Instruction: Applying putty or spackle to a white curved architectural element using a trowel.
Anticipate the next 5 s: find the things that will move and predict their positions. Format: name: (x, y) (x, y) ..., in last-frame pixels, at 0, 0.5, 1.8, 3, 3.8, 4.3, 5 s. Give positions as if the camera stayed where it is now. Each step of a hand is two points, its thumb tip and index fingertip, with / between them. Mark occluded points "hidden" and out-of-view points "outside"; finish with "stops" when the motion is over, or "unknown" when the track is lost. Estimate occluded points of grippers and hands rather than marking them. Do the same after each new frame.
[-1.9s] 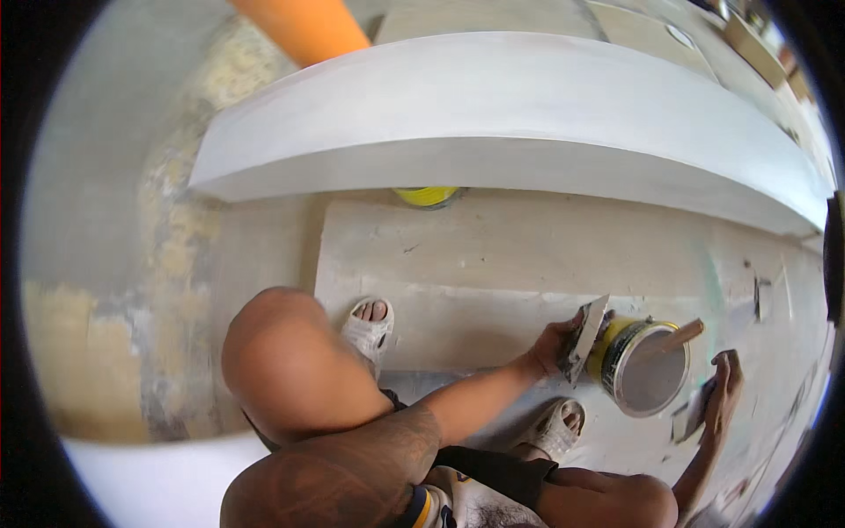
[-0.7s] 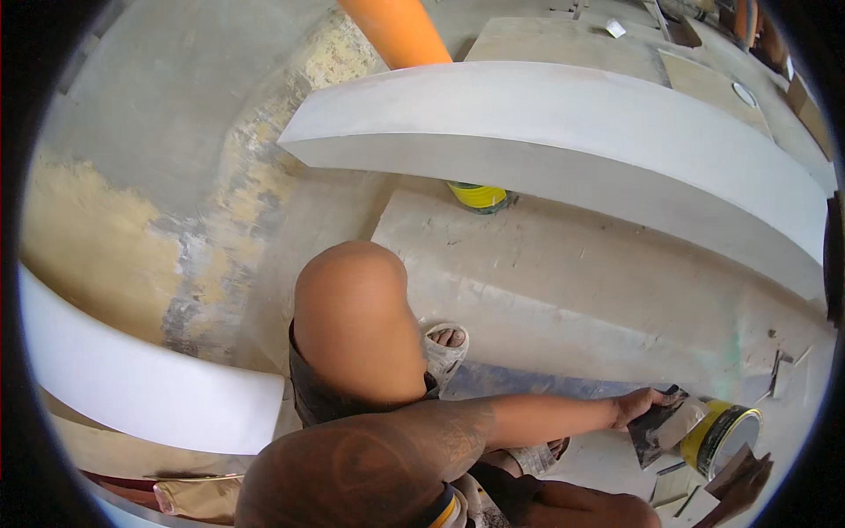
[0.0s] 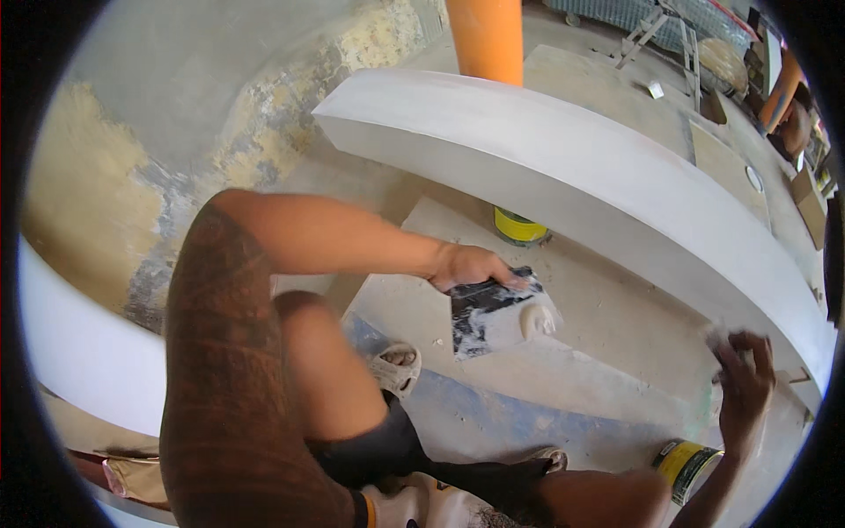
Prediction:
wide metal putty scraper with dark grip: (502, 313) (404, 294) (350, 238) (350, 245) (480, 303) (590, 356) (676, 413)
small shiny metal putty scraper: (720, 343) (416, 115) (464, 201) (370, 215) (707, 431) (708, 511) (702, 497)
wooden stir stick: (711, 447) (711, 447) (711, 447) (711, 447) (711, 447) (711, 447) (748, 457)
left hand: (524, 287)/(523, 309) (391, 270)/(414, 271) (338, 220)/(354, 219) (333, 227)/(357, 222) (482, 278)/(489, 288) (616, 335)/(604, 348) (695, 389)/(686, 400)
right hand: (724, 376)/(725, 345) (441, 118)/(416, 114) (453, 234)/(459, 201) (386, 253)/(355, 223) (708, 446)/(711, 437) (731, 506)/(724, 505) (722, 464)/(734, 452)

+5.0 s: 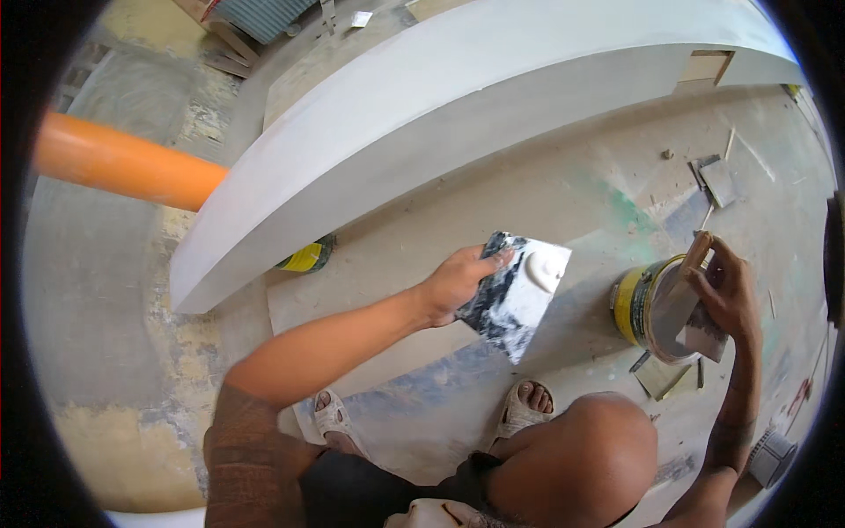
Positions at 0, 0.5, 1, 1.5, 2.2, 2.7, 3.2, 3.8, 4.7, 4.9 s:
wide metal putty scraper with dark grip: (516, 293) (561, 296) (599, 285) (628, 294) (666, 299) (674, 284) (685, 294) (627, 259) (602, 260) (553, 281)
small shiny metal putty scraper: (704, 331) (729, 337) (700, 371) hidden (690, 473) (689, 415) (689, 347) (680, 282) (674, 279) (591, 311)
open yellow and black putty can: (654, 306) (654, 306) (654, 306) (654, 306) (654, 306) (654, 306) (662, 306) (734, 275) stops
wooden stir stick: (689, 268) (741, 291) (694, 311) (776, 374) (749, 380) (714, 321) (707, 312) (770, 268) stops
left hand: (511, 251)/(525, 267) (542, 261)/(569, 262) (586, 247)/(609, 249) (624, 254)/(640, 262) (660, 279)/(660, 282) (664, 267)/(669, 262) (659, 292)/(685, 275) (602, 263)/(621, 233) (580, 269)/(596, 249) (563, 250)/(594, 258)
right hand: (695, 272)/(704, 242) (753, 266)/(753, 296) (742, 302)/(724, 330) unknown

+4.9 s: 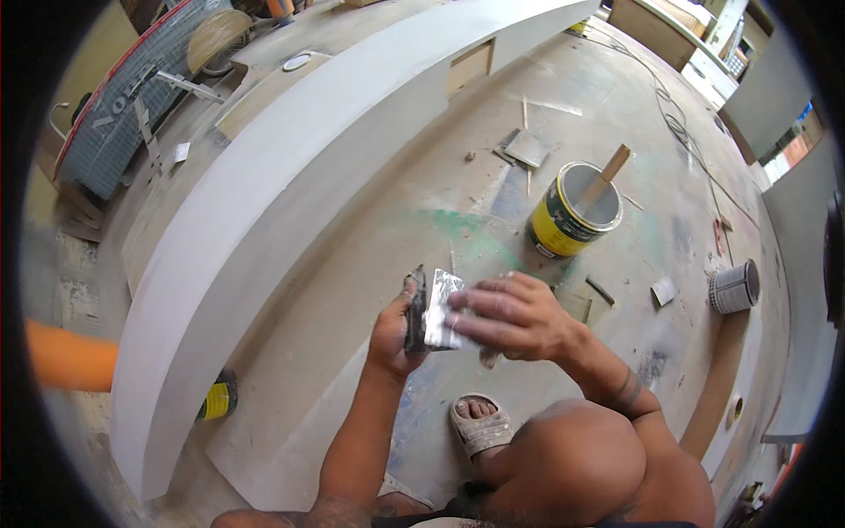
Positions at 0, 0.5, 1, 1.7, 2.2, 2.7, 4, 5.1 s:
wide metal putty scraper with dark grip: (416, 309) (397, 284) (400, 294) (350, 331) (362, 328) (339, 340) (314, 385) (325, 335)
small shiny metal putty scraper: (449, 310) (486, 254) (448, 239) (442, 71) (455, 80) (450, 83) (261, 242) (384, 250)
left hand: (408, 280)/(438, 272) (364, 281)/(373, 262) (379, 318)/(397, 289) (340, 347)/(342, 324) (352, 342)/(352, 320) (327, 356)/(329, 334) (285, 387)/(299, 371) (282, 340)/(292, 319)
right hand: (481, 331)/(457, 313) (487, 276)/(472, 254) (471, 236)/(459, 242) (441, 80)/(444, 68) (454, 86)/(457, 78) (446, 94)/(448, 77) (278, 260)/(256, 230) (396, 269)/(375, 241)

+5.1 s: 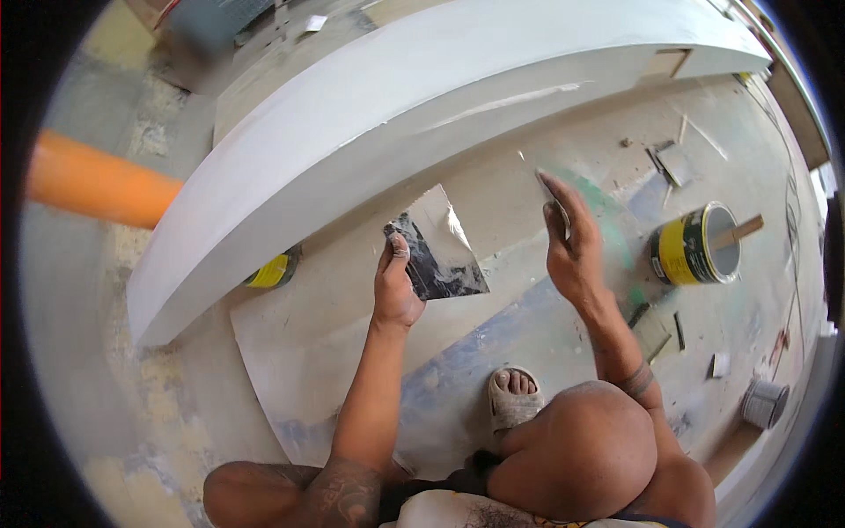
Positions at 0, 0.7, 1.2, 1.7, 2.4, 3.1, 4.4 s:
wide metal putty scraper with dark grip: (438, 248) (416, 292) (379, 309) (387, 288) (400, 282) (371, 294) (496, 246)
small shiny metal putty scraper: (549, 191) (299, 196) (398, 270) (638, 104) (590, 96) (418, 145) (533, 253)
left hand: (390, 235)/(406, 217) (377, 279)/(394, 261) (346, 290)/(367, 273) (363, 276)/(383, 257) (373, 262)/(395, 249) (355, 280)/(362, 274) (471, 270)/(502, 249)
right hand: (551, 216)/(545, 179) (333, 212)/(320, 192) (434, 285)/(386, 281) (632, 107)/(630, 102) (579, 111)/(578, 93) (418, 166)/(419, 137) (550, 260)/(532, 246)

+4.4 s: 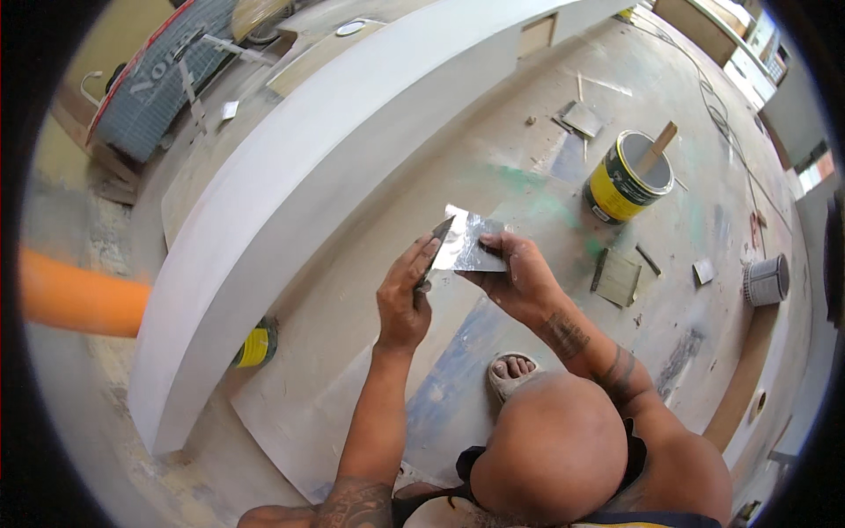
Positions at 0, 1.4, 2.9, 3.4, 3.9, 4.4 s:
wide metal putty scraper with dark grip: (434, 247) (412, 277) (359, 322) (359, 347) (395, 296) (455, 234)
small shiny metal putty scraper: (470, 242) (520, 47) (363, 154) (284, 275) (424, 259) (480, 231)
left hand: (423, 277)/(438, 245) (395, 288)/(404, 287) (335, 329)/(342, 318) (334, 346)/(346, 334) (368, 281)/(386, 266) (448, 268)/(462, 233)
right hand: (487, 241)/(468, 235) (519, 66)/(520, 43) (378, 179)/(364, 137) (313, 286)/(279, 265) (458, 273)/(422, 259) (494, 225)/(477, 221)

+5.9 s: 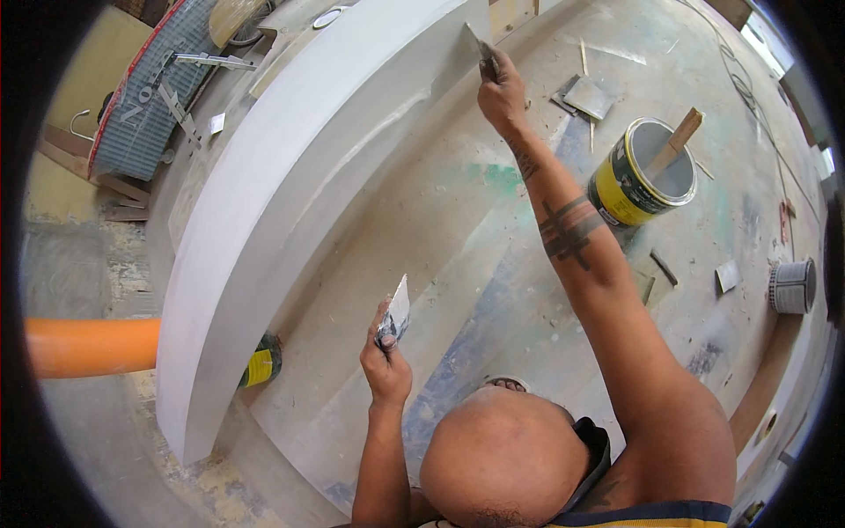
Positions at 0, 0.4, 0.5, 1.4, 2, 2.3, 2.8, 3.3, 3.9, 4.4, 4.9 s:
wide metal putty scraper with dark grip: (393, 314) (386, 318) (384, 321) (361, 341) (390, 319) (376, 333) (362, 362) (353, 386) (361, 369) (368, 369) (365, 383)
small shiny metal putty scraper: (481, 51) (435, 98) (414, 118) (298, 307) (438, 268) (490, 91) (402, 163) (325, 355) (520, 54) (420, 99) (298, 275)
left hand: (386, 330)/(386, 305) (371, 330)/(379, 321) (365, 330)/(373, 320) (343, 335)/(349, 331) (367, 312)/(378, 296) (358, 331)/(365, 318) (344, 363)/(346, 349) (333, 381)/(337, 371) (334, 362)/(342, 346) (345, 366)/(352, 352) (344, 383)/(348, 367)
right hand: (482, 64)/(482, 44) (437, 113)/(437, 91) (418, 134)/(416, 110) (325, 312)/(289, 293) (470, 272)/(428, 265) (486, 103)/(491, 79) (409, 185)/(398, 149) (363, 353)/(323, 357) (514, 64)/(512, 50) (418, 115)/(416, 84) (323, 288)/(284, 269)

